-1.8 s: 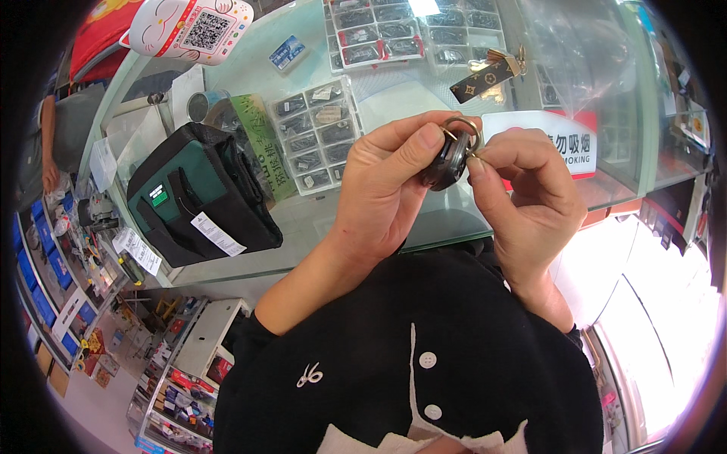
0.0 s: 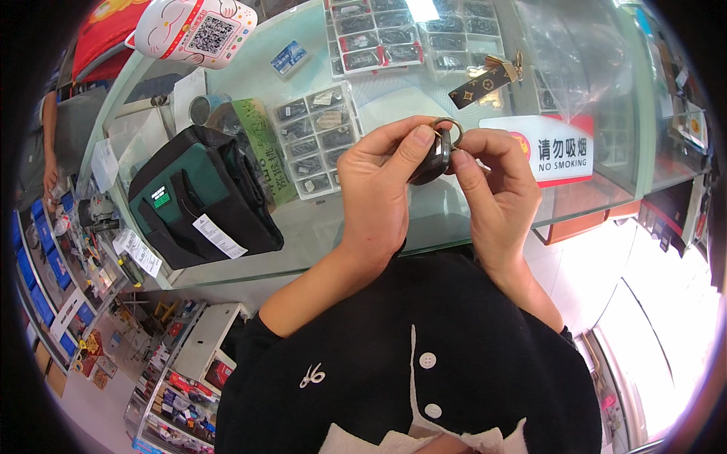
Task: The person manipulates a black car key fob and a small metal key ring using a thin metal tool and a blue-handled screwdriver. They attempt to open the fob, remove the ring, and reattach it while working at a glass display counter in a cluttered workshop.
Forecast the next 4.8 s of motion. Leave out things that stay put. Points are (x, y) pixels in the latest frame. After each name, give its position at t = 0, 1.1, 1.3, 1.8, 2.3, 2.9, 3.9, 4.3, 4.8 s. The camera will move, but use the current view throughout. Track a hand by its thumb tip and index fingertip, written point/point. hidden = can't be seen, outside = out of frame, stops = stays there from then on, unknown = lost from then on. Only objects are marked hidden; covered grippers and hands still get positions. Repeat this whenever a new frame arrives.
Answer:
black car key fob with metal ring: (433, 158) (444, 165) (448, 166) (450, 171) (445, 174) (407, 125) (393, 159) (397, 175) (281, 133)
right hand: (456, 158)/(463, 144) (471, 146)/(477, 134) (478, 149)/(478, 135) (479, 156)/(479, 147) (468, 166)/(470, 155) (442, 99)/(443, 92) (424, 115)/(424, 116) (427, 138)/(430, 138) outside

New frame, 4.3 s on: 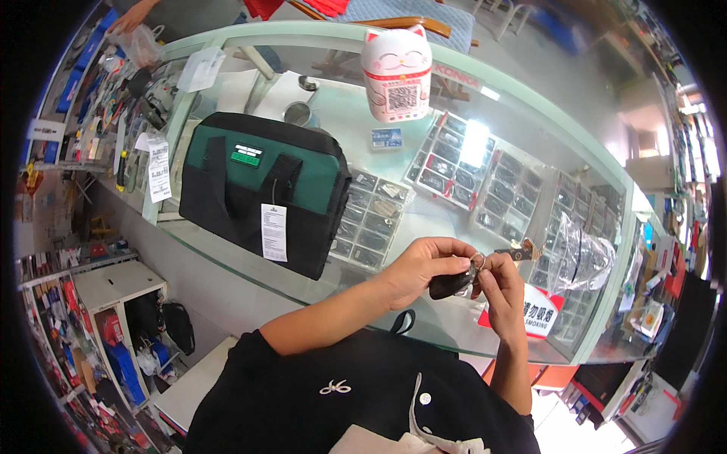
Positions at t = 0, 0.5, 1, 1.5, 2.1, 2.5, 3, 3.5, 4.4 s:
black car key fob with metal ring: (452, 281) (413, 211) (425, 200) (458, 227) (472, 257) stops
thin metal tool: hidden hidden hidden (537, 255) (537, 260) (532, 264) (533, 262) (533, 263) (537, 283)
left hand: (464, 264)/(475, 257) (410, 180)/(425, 179) (417, 164)/(437, 165) (457, 189)/(477, 192) (473, 220)/(495, 221) (474, 222)/(496, 218) (475, 221)/(495, 227) stops
right hand: (482, 270)/(481, 270) (458, 120)/(449, 101) (480, 137)/(484, 136) (541, 257)/(528, 231) (542, 267)/(545, 251) (532, 265)/(541, 256) (546, 269)/(543, 254) (547, 272)/(542, 255) (546, 292)/(525, 269)

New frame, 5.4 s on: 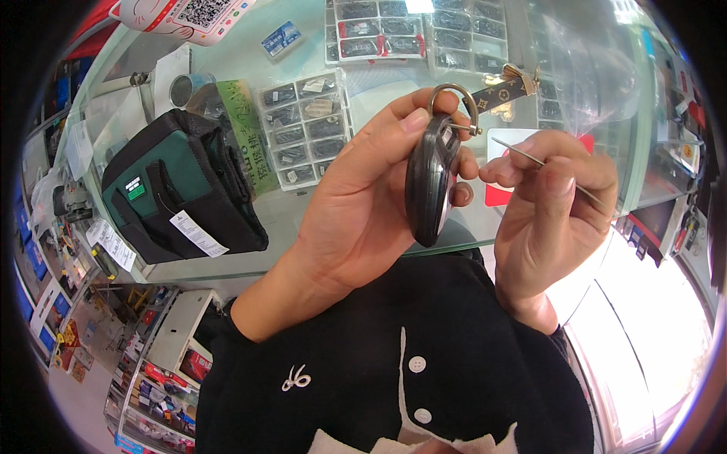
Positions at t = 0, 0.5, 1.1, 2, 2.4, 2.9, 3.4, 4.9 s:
black car key fob with metal ring: (432, 178) (439, 180) (444, 179) (435, 165) (433, 142) (427, 186) (423, 186) (422, 178)
thin metal tool: (548, 168) (548, 175) (545, 171) (496, 149) (499, 163) (501, 180) (515, 183) (501, 184)
left hand: (402, 115)/(443, 93) (406, 118)/(446, 101) (414, 120)/(447, 102) (391, 122)/(430, 98) (432, 183)/(447, 154) (406, 117)/(442, 112) (420, 106)/(449, 111) (415, 102)/(442, 105)
right hand: (564, 171)/(550, 166) (562, 172)/(556, 174) (563, 171)/(552, 170) (513, 153)/(506, 171) (519, 151)/(506, 197) (508, 188)/(526, 181) (516, 188)/(530, 177) (491, 181)/(514, 184)

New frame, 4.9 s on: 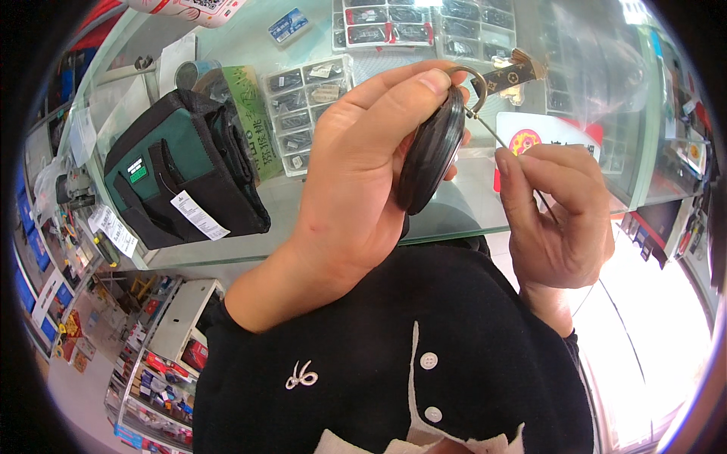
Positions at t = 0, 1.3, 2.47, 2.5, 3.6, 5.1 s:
thin metal tool: (513, 159) (506, 136) (503, 142) (503, 142) (508, 139) (498, 138)
right hand: (503, 157)/(528, 157) (502, 143)/(526, 137) (503, 152)/(514, 155) (502, 153)/(514, 154) (501, 154)/(519, 142) (501, 155)/(510, 145)

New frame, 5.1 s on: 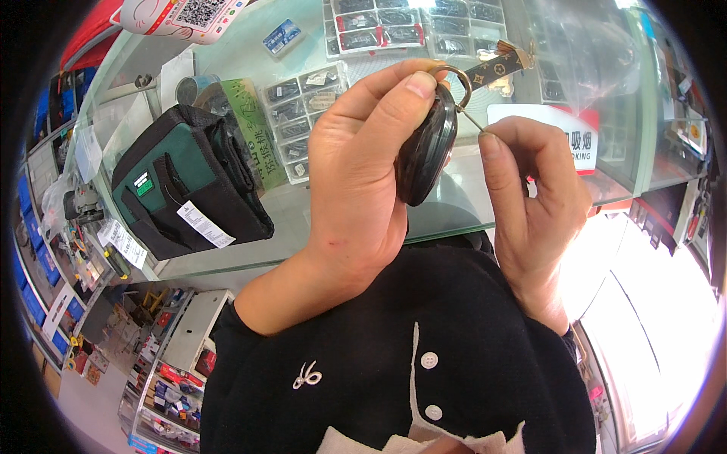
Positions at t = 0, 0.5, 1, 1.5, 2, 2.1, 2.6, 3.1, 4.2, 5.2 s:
black car key fob with metal ring: (427, 146) (428, 147) (424, 152) (335, 185) (348, 259) (339, 264) (229, 339) (204, 354) (106, 317) (58, 236)
thin metal tool: (480, 128) (479, 127) (484, 128) (439, 83) (393, 71) (376, 61) hidden hidden hidden hidden
left hand: (419, 79)/(438, 70) (420, 78)/(440, 69) (406, 77)/(435, 76) (302, 139)/(324, 133) (306, 232)/(319, 224) (299, 243)/(312, 232) (211, 334)/(213, 328) (196, 354)/(195, 352) (103, 318)/(101, 316) (54, 232)/(55, 231)
right hand: (485, 145)/(493, 134) (487, 142)/(489, 135) (487, 143)/(497, 136) (435, 82)/(440, 77) (396, 81)/(397, 61) (382, 68)/(383, 54) (244, 108)/(250, 91) (113, 284)/(110, 282) (105, 308)/(103, 306) (68, 266)/(65, 264)

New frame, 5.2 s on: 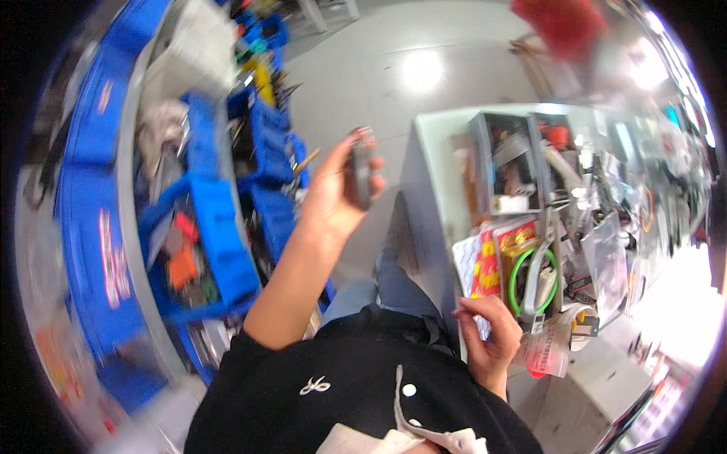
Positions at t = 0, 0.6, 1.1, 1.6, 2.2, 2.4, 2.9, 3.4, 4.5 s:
black car key fob with metal ring: (360, 173) outside outside outside outside outside outside (637, 27) hidden
left hand: (343, 139)/(355, 138) outside outside outside outside outside unknown
right hand: (457, 318)/(461, 304) outside outside outside outside outside (574, 30)/(571, 30) (643, 53)/(643, 56) (695, 192)/(697, 199)

